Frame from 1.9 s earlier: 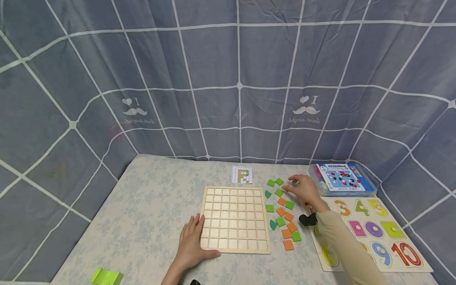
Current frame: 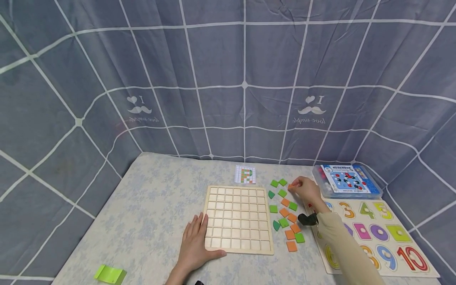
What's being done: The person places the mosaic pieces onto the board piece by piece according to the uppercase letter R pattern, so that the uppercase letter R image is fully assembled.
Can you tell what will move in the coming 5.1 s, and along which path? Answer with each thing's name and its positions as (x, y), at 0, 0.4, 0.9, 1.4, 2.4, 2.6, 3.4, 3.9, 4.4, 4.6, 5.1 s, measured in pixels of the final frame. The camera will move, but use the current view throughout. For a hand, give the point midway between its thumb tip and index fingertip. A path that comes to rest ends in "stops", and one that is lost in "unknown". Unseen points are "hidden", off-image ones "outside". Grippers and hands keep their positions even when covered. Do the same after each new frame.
orange square mosaic tile: (291, 187) (278, 186) (249, 189) (233, 194) (229, 197) stops
right hand: (290, 188) (275, 187) (247, 190) (229, 195) (227, 197) (226, 197) (229, 196) (249, 186) (271, 186) (275, 188) (278, 191)

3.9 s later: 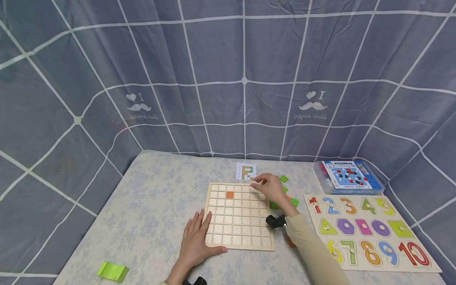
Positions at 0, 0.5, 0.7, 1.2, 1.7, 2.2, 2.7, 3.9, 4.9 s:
light green square mosaic tile: (285, 190) (284, 191) (283, 191) (282, 192) (283, 190) (282, 188) (280, 188) (229, 200) (228, 203)
right hand: (250, 184) (272, 183) (276, 185) (279, 188) (281, 189) (280, 189) (277, 186) (228, 200) (228, 202)

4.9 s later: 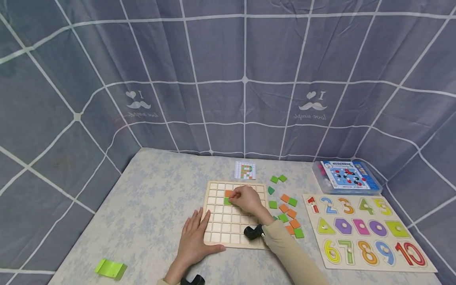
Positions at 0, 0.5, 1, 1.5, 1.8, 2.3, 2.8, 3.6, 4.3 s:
orange square mosaic tile: (284, 198) (284, 198) (284, 198) (284, 198) (284, 198) (284, 199) (284, 197) (282, 195) (246, 199)
right hand: (227, 201) (228, 201) (250, 191) (274, 188) (279, 191) (281, 196) (281, 198) (278, 195) (243, 200)

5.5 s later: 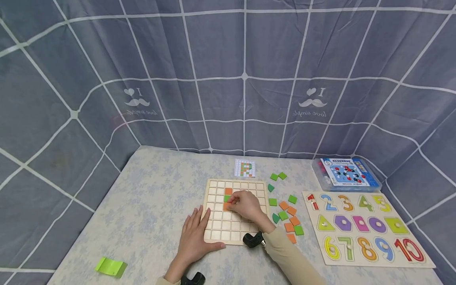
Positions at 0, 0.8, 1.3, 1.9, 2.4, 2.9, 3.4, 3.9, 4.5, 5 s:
light green square mosaic tile: (273, 202) (273, 202) (273, 202) (273, 202) (273, 202) (272, 201) (273, 201) (273, 201) (260, 203) (233, 212)
right hand: (225, 206) (225, 207) (231, 203) (261, 194) (269, 196) (270, 201) (270, 202) (271, 203) (258, 203) (231, 210)

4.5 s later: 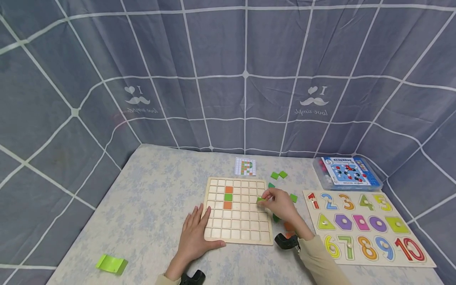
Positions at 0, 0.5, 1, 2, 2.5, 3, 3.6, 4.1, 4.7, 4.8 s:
light green square mosaic tile: (260, 202) (233, 210) (226, 213) stops
right hand: (258, 202) (231, 209) (225, 213) (226, 213) (226, 215) (230, 211) (264, 195) (278, 196) (280, 200) (280, 201)

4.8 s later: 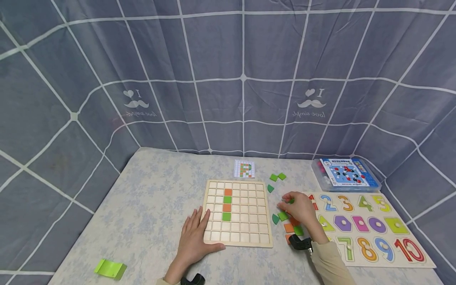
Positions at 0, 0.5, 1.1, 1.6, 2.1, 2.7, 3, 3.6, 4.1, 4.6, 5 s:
orange square mosaic tile: (283, 206) (283, 206) (283, 204) (282, 203) (258, 211) (226, 225) stops
right hand: (279, 203) (279, 205) (279, 205) (278, 204) (255, 211) (223, 224) (223, 226) (224, 226) (224, 229) (230, 221) (255, 191)

